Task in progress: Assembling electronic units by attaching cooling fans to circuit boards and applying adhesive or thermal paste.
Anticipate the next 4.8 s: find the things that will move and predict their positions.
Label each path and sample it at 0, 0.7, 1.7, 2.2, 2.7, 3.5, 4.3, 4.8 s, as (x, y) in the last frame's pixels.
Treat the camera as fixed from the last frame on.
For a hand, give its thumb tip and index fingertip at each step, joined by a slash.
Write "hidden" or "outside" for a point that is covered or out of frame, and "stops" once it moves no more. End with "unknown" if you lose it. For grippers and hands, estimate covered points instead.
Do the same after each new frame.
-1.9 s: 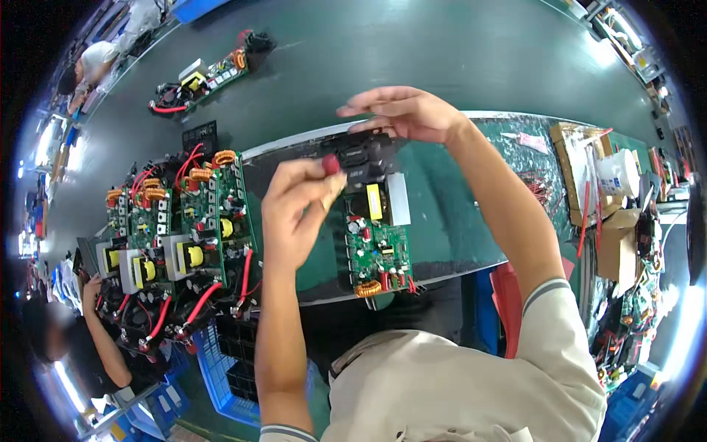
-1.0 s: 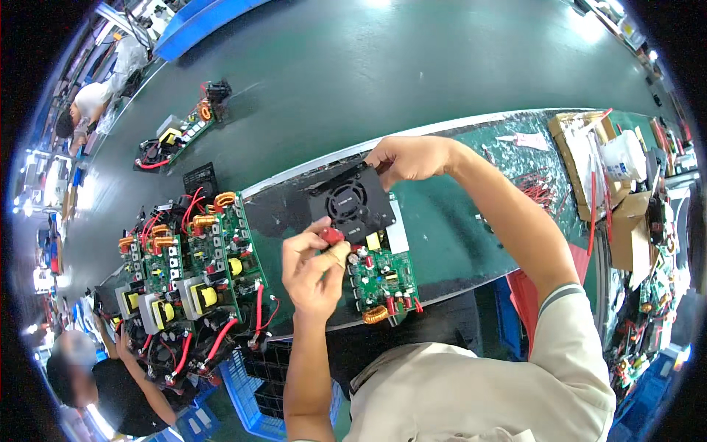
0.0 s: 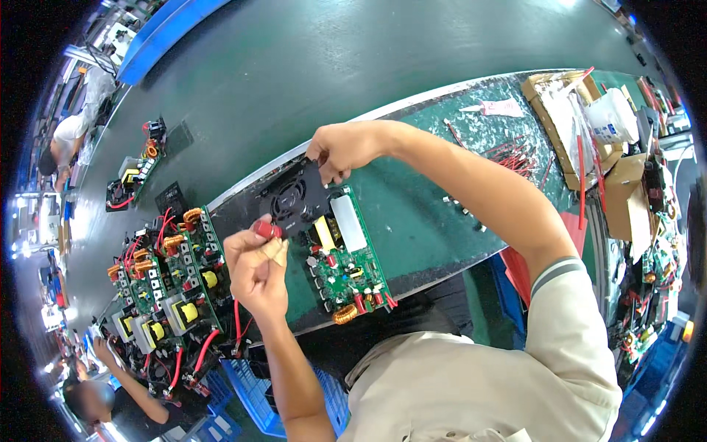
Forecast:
white and pink adhesive tube: (498, 108) (498, 108) (498, 108) (498, 108) (498, 108) (371, 187) (407, 190) (396, 199)
left hand: (287, 243)/(278, 244) (269, 205)/(260, 195) (337, 236)/(298, 181) (334, 230)/(296, 176) (333, 220)/(296, 161) (384, 220)/(292, 166) (358, 252)/(348, 216) (357, 264)/(346, 228)
right hand: (327, 182)/(328, 181) (339, 183)/(328, 177) (347, 181)/(326, 165) (351, 184)/(328, 158) (342, 187)/(344, 153) (412, 197)/(463, 146) (429, 180)/(411, 170) (412, 198)/(397, 190)

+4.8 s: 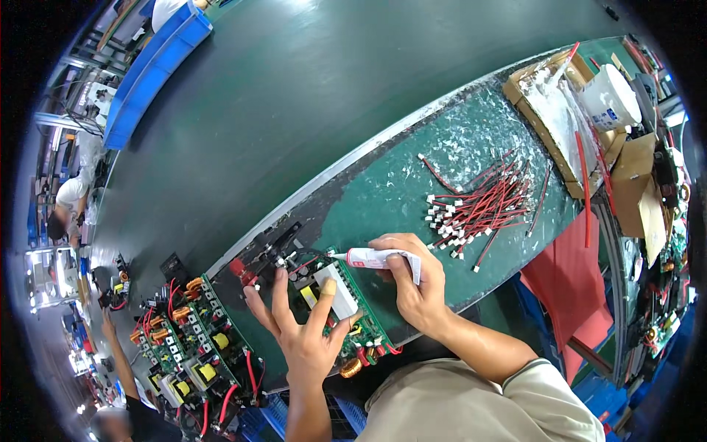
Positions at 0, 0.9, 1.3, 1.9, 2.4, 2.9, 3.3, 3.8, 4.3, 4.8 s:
green circuit board assembly with black fan panel: (340, 309) (340, 309) (340, 309) (343, 287) (335, 285) (305, 331) (296, 325) stops
white and pink adhesive tube: (373, 259) (374, 258) (373, 260) (497, 116) (493, 125) stops
thin red and black wire with white connectors: hidden hidden hidden hidden hidden hidden (483, 187) (533, 92) (324, 321) (320, 313)
left hand: (351, 317)/(332, 288) (349, 316)/(333, 288) (351, 316)/(332, 288) (328, 276)/(292, 257) (264, 257)/(217, 224) (252, 340)/(209, 333) (413, 430)/(417, 404) (398, 383)/(401, 366) (322, 328)/(321, 302) (334, 330)/(287, 305)
right hand: (392, 253)/(376, 245) (388, 253)/(376, 244) (388, 256)/(375, 247) (507, 106)/(503, 102) (442, 340)/(448, 316) (382, 167)/(403, 150) (472, 183)/(470, 173) (609, 136)/(596, 110) (383, 344)/(375, 331) (335, 331)/(333, 314)

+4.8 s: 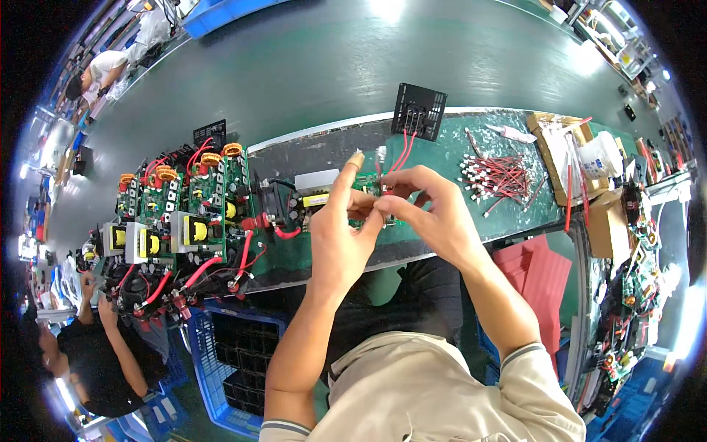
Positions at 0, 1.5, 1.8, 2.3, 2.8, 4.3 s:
green circuit board assembly with black fan panel: (323, 199) (323, 199) (323, 199) (323, 199) (348, 208) (342, 203)
thin red and black wire with white connectors: (381, 179) (396, 162) (431, 162) (483, 197) (522, 139) hidden
left hand: (379, 206)/(360, 159) (359, 254)/(357, 216) (355, 288)/(357, 260) (294, 272)/(247, 261) (293, 231)/(258, 222) (275, 222)/(241, 196)
right hand: (388, 198)/(388, 187) (373, 179)/(374, 174) (428, 164)/(428, 163) (480, 198)/(473, 193) (516, 155)/(517, 131) (428, 187)/(445, 174)

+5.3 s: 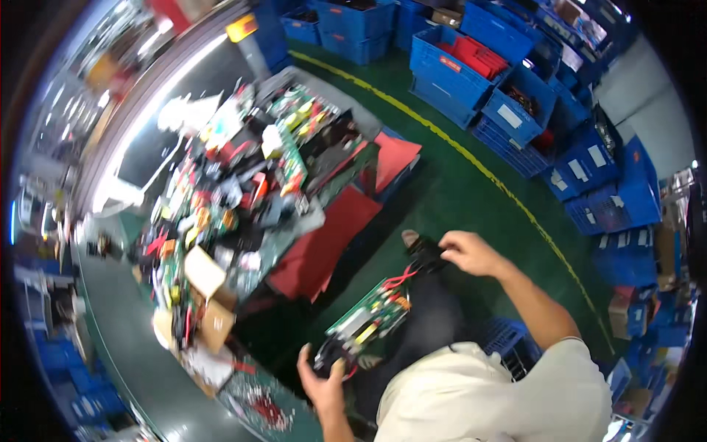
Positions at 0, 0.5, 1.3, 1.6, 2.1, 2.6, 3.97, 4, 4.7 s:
green circuit board assembly with black fan panel: (370, 318) (401, 147) hidden hidden hidden hidden hidden hidden hidden
green circuit board assembly with black fan panel: (106, 257) (106, 257) (106, 257) (106, 257) (106, 257) (106, 257) (112, 279) (113, 280) (148, 402)
left hand: (337, 365)/(308, 349) (385, 171)/(373, 172) (369, 330)/(359, 330) (305, 371)/(300, 365) (251, 364)/(251, 359) (256, 436)/(258, 431) outside outside outside
right hand: (443, 256)/(441, 249) (426, 125)/(428, 122) (429, 232)/(426, 229) (294, 285)/(290, 281) (169, 247)/(171, 245) (210, 432)/(203, 428) (125, 282)/(120, 277) (124, 281)/(122, 278) (112, 387)/(111, 388)

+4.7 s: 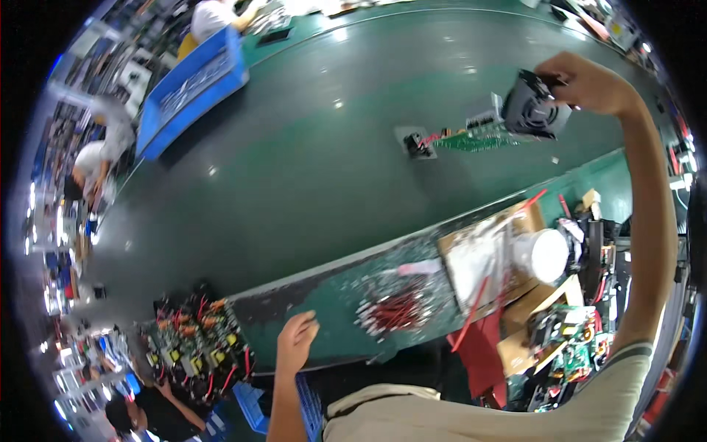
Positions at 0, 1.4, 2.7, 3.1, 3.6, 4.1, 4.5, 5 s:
green circuit board assembly with black fan panel: (486, 133) (287, 339) (299, 359) (299, 364) (299, 364) (302, 355) (304, 346) (305, 342)
left hand: (313, 329)/(309, 316) (232, 309)/(233, 298) (360, 410)/(362, 405) (224, 361)/(224, 348) (243, 301)/(233, 284) (286, 315)/(281, 300) (286, 309)/(270, 278) (270, 294)/(263, 271)
right hand: (551, 93)/(537, 71) (331, 379)/(313, 371) (291, 311)/(280, 326) (293, 397)/(279, 365) (291, 408)/(277, 408) (311, 411)/(305, 406) (341, 328)/(338, 320) (283, 391)/(280, 389)

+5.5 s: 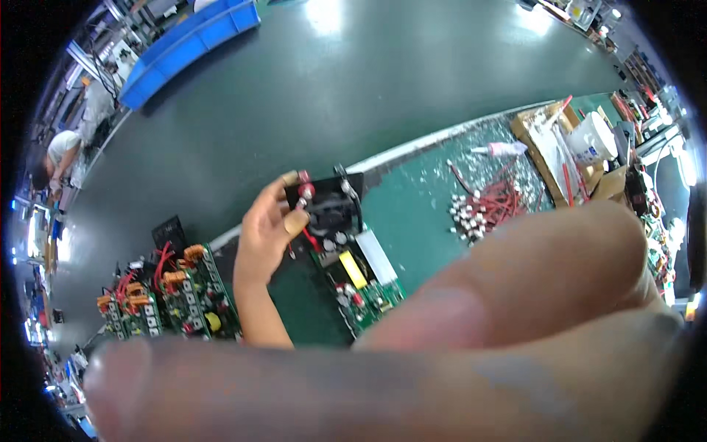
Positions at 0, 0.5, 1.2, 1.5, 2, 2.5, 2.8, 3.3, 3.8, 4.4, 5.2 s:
green circuit board assembly with black fan panel: (360, 276) (360, 265) (365, 283) (362, 286) (368, 285) (368, 283) (359, 290) (359, 290) (365, 282) stops
left hand: (305, 210)/(295, 175) (305, 194)/(297, 163) (297, 203)/(291, 177) (291, 221)/(278, 190) (303, 258)/(295, 244) (298, 247)/(290, 230) (140, 238)/(148, 217) (59, 231)/(65, 208) (298, 248)/(293, 238) (299, 250)/(291, 243) (313, 245)/(305, 240)
right hand: (392, 340)/(377, 328) (404, 321)/(388, 306) (420, 198)/(409, 184) (356, 186)/(352, 161) (357, 196)/(348, 177) (351, 202)/(346, 171) (341, 293)/(316, 226) (321, 427)/outside (353, 177)/(349, 141) (367, 191)/(354, 180) (372, 191)/(368, 182)

